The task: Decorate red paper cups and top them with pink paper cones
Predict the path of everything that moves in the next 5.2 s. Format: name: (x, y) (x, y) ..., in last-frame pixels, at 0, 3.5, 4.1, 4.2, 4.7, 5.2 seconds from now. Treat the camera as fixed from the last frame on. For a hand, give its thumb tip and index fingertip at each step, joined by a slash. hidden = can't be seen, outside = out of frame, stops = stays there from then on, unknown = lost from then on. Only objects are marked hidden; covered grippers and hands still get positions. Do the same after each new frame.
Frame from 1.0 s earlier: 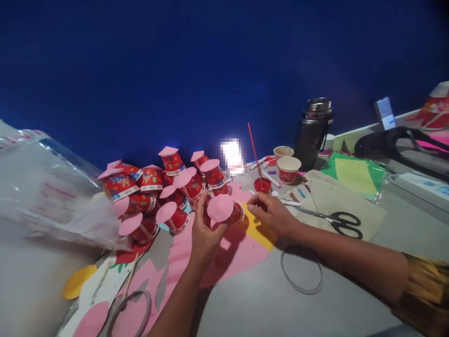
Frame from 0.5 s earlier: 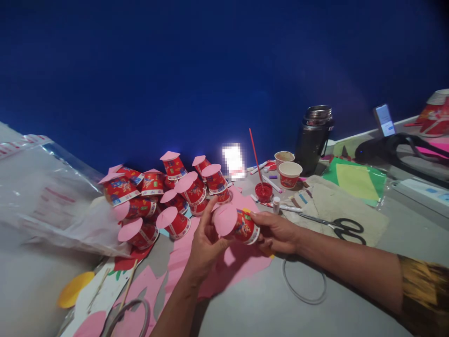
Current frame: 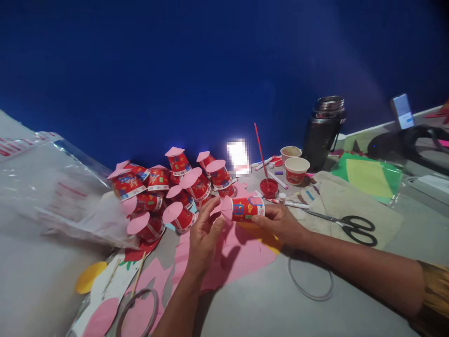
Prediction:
red patterned paper cup: (247, 209) (245, 219) (245, 218) (245, 221) stops
pink paper cone: (223, 209) (229, 216) (226, 215) (226, 217) stops
left hand: (221, 216)/(219, 199) (238, 216)/(232, 204) (223, 212)/(227, 202) (222, 212)/(228, 203) (227, 214)/(231, 205) (225, 211)/(227, 203)
right hand: (250, 218)/(244, 220) (246, 237)/(251, 239) (247, 226)/(253, 234) (246, 225)/(256, 236) (246, 223)/(254, 234) (249, 217)/(252, 226)

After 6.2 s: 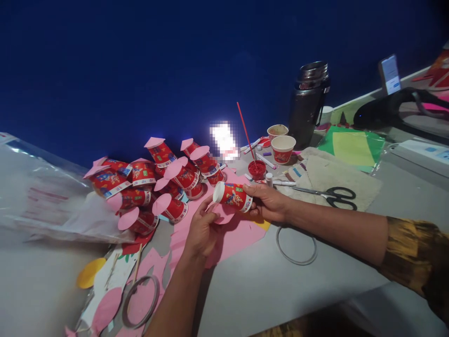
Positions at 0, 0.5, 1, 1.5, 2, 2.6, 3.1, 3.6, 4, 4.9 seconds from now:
red patterned paper cup: (234, 197) (225, 203) (223, 218) stops
pink paper cone: (222, 213) (213, 220) (198, 214) hidden hidden hidden (211, 203) (219, 208) (222, 208) (223, 207)
left hand: (223, 214)/(216, 195) (221, 210)/(215, 194) (205, 213)/(206, 197) (218, 211)/(228, 189) (218, 215)/(204, 183) (209, 215)/(208, 208) (202, 207)/(199, 208) (213, 207)/(204, 213) (216, 206)/(209, 218) (216, 205)/(209, 219)
right hand: (240, 186)/(242, 196) (236, 190)/(242, 208) (246, 204)/(238, 198) (243, 201)/(237, 200) (245, 209)/(232, 201) (244, 206)/(236, 203) (237, 193)/(237, 199) (233, 197)/(236, 205) (231, 201)/(229, 195) (229, 203)/(224, 195)

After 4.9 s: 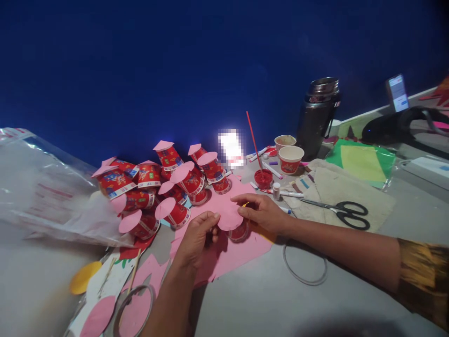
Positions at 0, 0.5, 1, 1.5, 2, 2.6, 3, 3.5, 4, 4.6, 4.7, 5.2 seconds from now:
left hand: (223, 212)/(214, 226) (223, 214)/(215, 226) (223, 214)/(216, 226) (229, 227)/(226, 209) (231, 229)/(229, 207) (227, 224)/(225, 212) (227, 224)/(225, 211) (228, 224)/(225, 211) (227, 224)/(226, 212) (223, 219)/(222, 208) (223, 220)/(222, 208) (221, 212)/(222, 208)
right hand: (236, 211)/(230, 202) (235, 209)/(233, 204) (233, 219)/(227, 205) (233, 222)/(225, 209) (232, 223)/(224, 208) (233, 222)/(224, 209) (234, 223)/(225, 206) (236, 227)/(228, 206) (238, 219)/(229, 200) (234, 220)/(228, 202) (233, 222)/(227, 203) (233, 224)/(226, 206)

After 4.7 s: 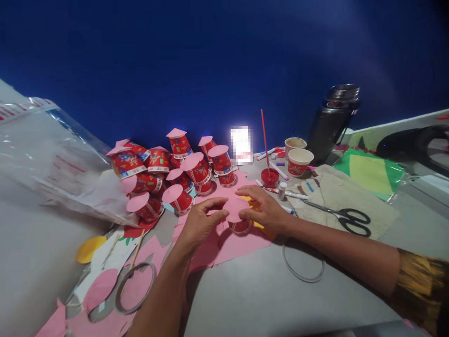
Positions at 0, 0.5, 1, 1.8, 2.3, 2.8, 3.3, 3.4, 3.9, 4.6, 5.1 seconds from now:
left hand: (229, 210)/(227, 199) (227, 203)/(228, 199) (228, 203)/(230, 200) (227, 202)/(231, 199) (227, 202)/(233, 199) (225, 201)/(229, 198) (227, 205)/(230, 200) (227, 205)/(230, 200) (230, 212)/(228, 201) (230, 212)/(228, 203) (233, 214)/(232, 199)
right hand: (238, 213)/(234, 195) (237, 215)/(232, 198) (236, 216)/(231, 200) (235, 216)/(229, 200) (235, 217)/(232, 201) (245, 194)/(239, 194) (241, 200)/(237, 196) (241, 200)/(237, 196) (241, 206)/(238, 195) (240, 207)/(237, 196) (246, 203)/(243, 198)

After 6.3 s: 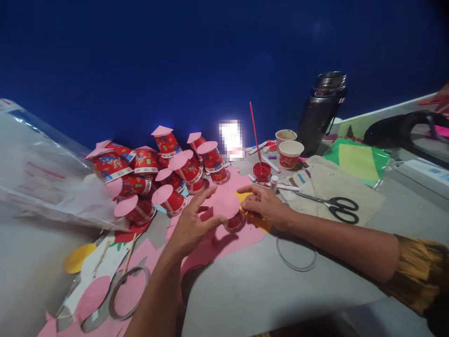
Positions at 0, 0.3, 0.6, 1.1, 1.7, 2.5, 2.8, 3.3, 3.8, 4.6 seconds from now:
pink paper cone: (226, 204) (226, 205) (226, 205) (225, 204) (224, 206) (217, 206) (217, 196) (201, 198) (234, 209) (247, 213)
white glue stick: (274, 184) (274, 184) (274, 184) (274, 184) (274, 184) (274, 182) (275, 182) (282, 178) (265, 222) (270, 215)
left hand: (228, 216)/(219, 189) (233, 224)/(219, 185) (232, 221)/(221, 186) (232, 214)/(225, 190) (231, 217)/(222, 186) (223, 209)/(216, 186) (209, 195)/(208, 186) (199, 194)/(195, 198) (234, 206)/(223, 200) (256, 216)/(251, 202)
right hand: (240, 207)/(237, 194) (246, 204)/(240, 191) (248, 204)/(239, 195) (247, 205)/(240, 203) (278, 177)/(276, 176) (270, 190)/(274, 185) (270, 189)/(277, 189) (273, 182)/(276, 181) (262, 230)/(257, 219) (265, 217)/(262, 214)

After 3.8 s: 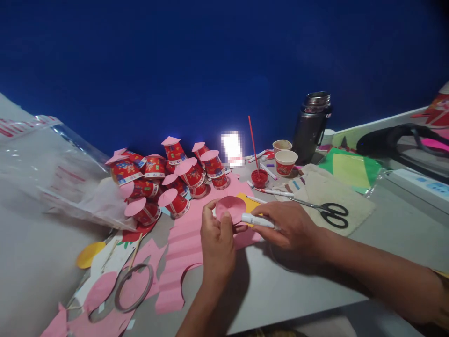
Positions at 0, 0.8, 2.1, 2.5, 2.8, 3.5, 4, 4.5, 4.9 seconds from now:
pink paper cone: (231, 210) (243, 214) (252, 221) (257, 219) (248, 215) stops
white glue stick: (257, 221) (262, 217) (264, 218) (271, 203) (276, 191) (268, 223) (268, 222) (273, 219) (267, 224)
left hand: (231, 207)/(222, 202) (250, 216)/(247, 205) (251, 211)/(259, 209) (256, 214)/(259, 223) (258, 218)/(250, 206) (258, 216)/(247, 205) (261, 213)/(245, 201) (254, 210)/(249, 203) (251, 210)/(243, 200)
right hand: (255, 228)/(251, 219) (258, 217)/(256, 215) (258, 218)/(257, 215) (263, 204)/(263, 199) (274, 191)/(270, 187) (262, 222)/(260, 223) (262, 219)/(262, 219) (266, 220)/(264, 219) (261, 222)/(261, 222)

